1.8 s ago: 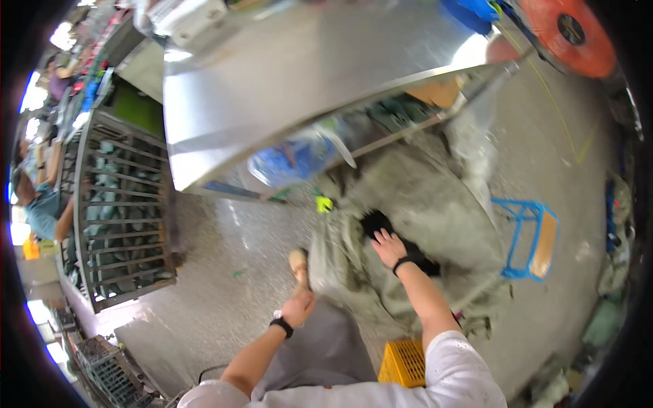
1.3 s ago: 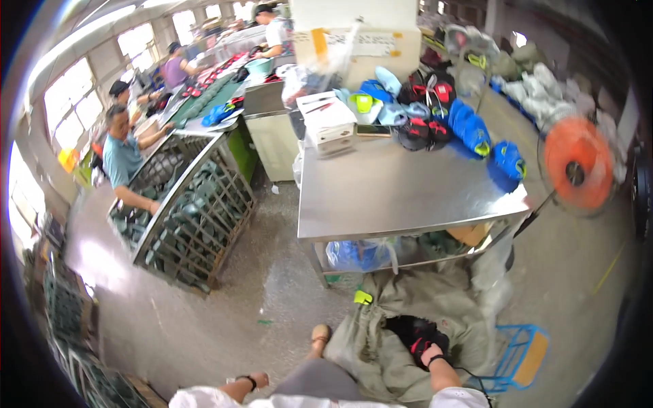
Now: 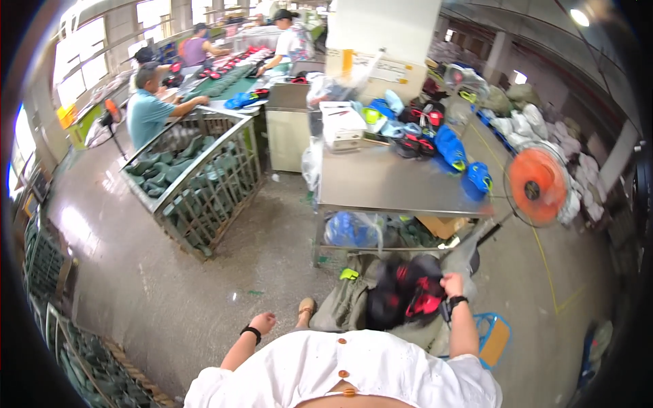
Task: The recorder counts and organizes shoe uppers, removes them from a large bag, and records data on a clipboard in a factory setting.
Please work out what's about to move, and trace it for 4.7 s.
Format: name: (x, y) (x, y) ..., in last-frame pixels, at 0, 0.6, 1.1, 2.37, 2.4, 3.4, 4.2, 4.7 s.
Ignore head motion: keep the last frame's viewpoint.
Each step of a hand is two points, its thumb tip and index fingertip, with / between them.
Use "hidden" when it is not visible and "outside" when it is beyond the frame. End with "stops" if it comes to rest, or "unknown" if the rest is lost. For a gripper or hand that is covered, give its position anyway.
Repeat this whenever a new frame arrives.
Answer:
bundle of black and red shoe uppers: (406, 291) (434, 275) (416, 270) (367, 178) (367, 178) (369, 167) (361, 164) (360, 167)
left hand: (271, 322)/(271, 321) (283, 325)/(282, 320) (302, 312)/(302, 308) (234, 272)/(234, 274) (234, 270)/(233, 271) (339, 195)/(327, 186) (311, 179)/(312, 174) (297, 181)/(300, 181)
right hand: (437, 282)/(438, 280) (491, 269)/(504, 280) (456, 247)/(469, 255) (422, 157)/(420, 155) (423, 156)/(421, 154) (398, 171)/(401, 162) (349, 199)/(361, 190) (394, 177)/(398, 179)

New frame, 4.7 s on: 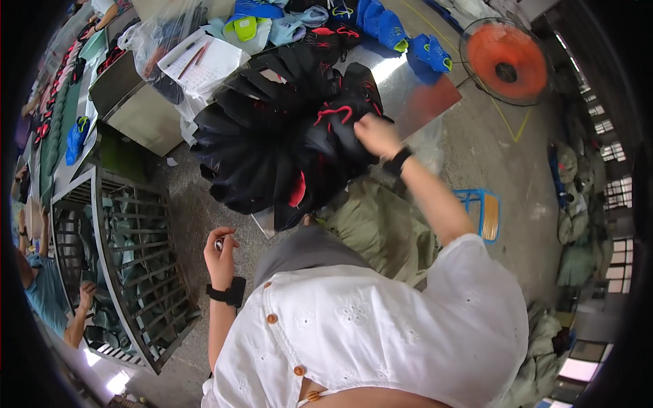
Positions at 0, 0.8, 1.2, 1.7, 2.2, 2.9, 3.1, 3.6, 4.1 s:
bundle of black and red shoe uppers: (291, 133) (310, 139) (308, 127) (411, 13) (314, 123) (313, 107) (315, 111) (329, 100) (338, 101)
bunch of white strings: (219, 244) (261, 178) (256, 176) (223, 230) (241, 209) (262, 186) (256, 167) (244, 120) (235, 79)
left hand: (228, 236)/(231, 231) (319, 208)/(322, 190) (308, 196)/(315, 168) (236, 222)/(233, 206) (288, 199)/(249, 175) (319, 170)/(295, 156) (258, 177)/(251, 173) (284, 88)/(281, 75) (297, 92)/(291, 71)
right hand: (355, 128)/(360, 125) (343, 172)/(323, 176) (348, 149)/(329, 117) (422, 33)/(416, 27) (343, 175)/(339, 170) (344, 147)/(327, 116) (366, 155)/(348, 124) (338, 86)/(321, 63) (388, 64)/(388, 60)

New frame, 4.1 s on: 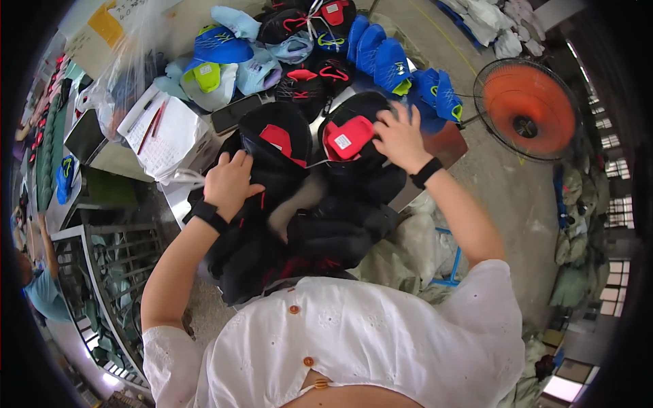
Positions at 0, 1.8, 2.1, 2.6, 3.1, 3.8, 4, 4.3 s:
bundle of black and red shoe uppers: (306, 199) (264, 205) (278, 192) (279, 195) (277, 208) (281, 203) (281, 203) (287, 199)
small black scissors: (328, 105) (328, 105) (328, 105) (328, 105) (368, 116) (322, 111) (316, 125) (286, 159)
bunch of white strings: (186, 178) (233, 221) (222, 217) (222, 215) (224, 204) (216, 164) (216, 165) (254, 157)
left hand: (258, 186)/(250, 157) (278, 212)/(275, 212) (272, 213)/(270, 214) (273, 212)/(272, 213) (276, 190)/(287, 165) (270, 160)/(268, 157) (268, 154)/(265, 153) (270, 152)/(268, 155)
right hand: (377, 138)/(377, 131) (281, 141)/(275, 137) (336, 152)/(336, 146) (337, 101)/(337, 96) (370, 112)/(371, 94) (319, 119)/(317, 111) (320, 132)/(314, 123) (289, 165)/(290, 173)

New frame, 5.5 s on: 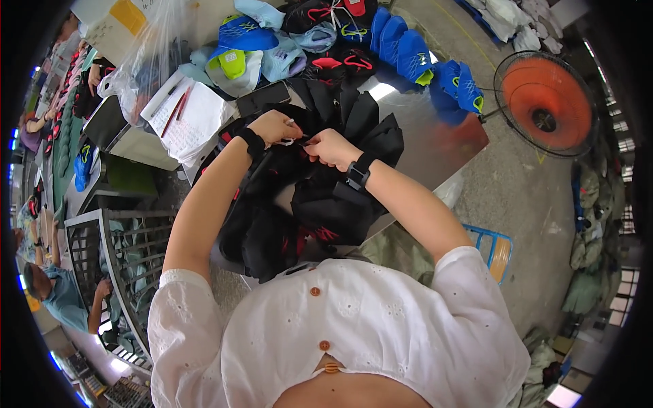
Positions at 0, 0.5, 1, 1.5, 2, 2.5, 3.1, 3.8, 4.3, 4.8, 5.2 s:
bundle of black and red shoe uppers: (306, 184) (311, 183) (312, 181) (323, 186) (358, 163) (381, 143) (384, 130) stops
stack of black and red shoe uppers: hidden hidden hidden hidden (250, 170) (250, 170) (250, 170) (239, 207) (242, 205) (245, 217) (238, 244)
small black scissors: (304, 144) (305, 145) (304, 146) (333, 118) (389, 103) (511, 155) (395, 198) (338, 201) hidden hidden hidden
bunch of white strings: (286, 140) (285, 140) (290, 138) (312, 136) (316, 141) (334, 119) (275, 184) (208, 270) hidden hidden hidden
left hand: (300, 135)/(299, 136) (301, 133)/(300, 136) (304, 132)/(301, 136) (322, 124)/(318, 126) (375, 131)/(367, 124) (393, 118)/(382, 114) (320, 215)/(302, 179) (249, 252)/(239, 243) (254, 252)/(210, 227) (236, 264)/(212, 216) (227, 287)/(213, 237)
right hand: (305, 150)/(305, 153) (307, 151)/(307, 155) (304, 151)/(305, 154) (327, 128)/(322, 119) (378, 107)/(376, 112) (488, 125)/(483, 133) (380, 187)/(370, 176) (348, 221)/(343, 219) (236, 132)/(250, 109) (267, 132)/(281, 109) (276, 189)/(288, 164)

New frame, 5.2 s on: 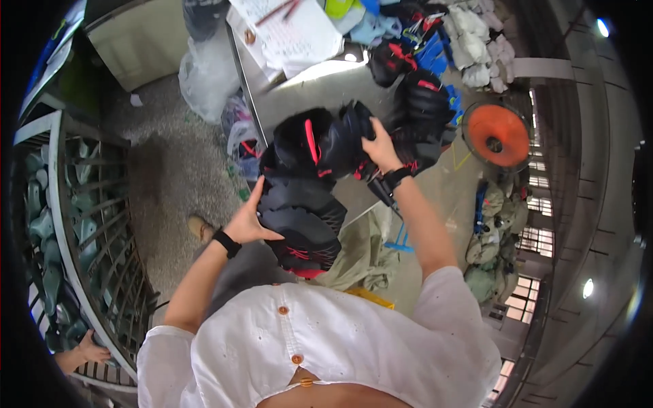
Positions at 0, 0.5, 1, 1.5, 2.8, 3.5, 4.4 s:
bundle of black and red shoe uppers: (420, 122) (420, 122) (420, 122) (420, 122) (420, 122) (419, 135) (421, 141)
stack of black and red shoe uppers: (304, 184) (373, 89) hidden hidden hidden hidden hidden
small black scissors: hidden hidden hidden hidden outside (371, 181) (357, 185)
left hand: (282, 235)/(263, 173) (215, 184)/(219, 184) unknown
right hand: (357, 135)/(365, 117) (450, 132)/(453, 102) unknown

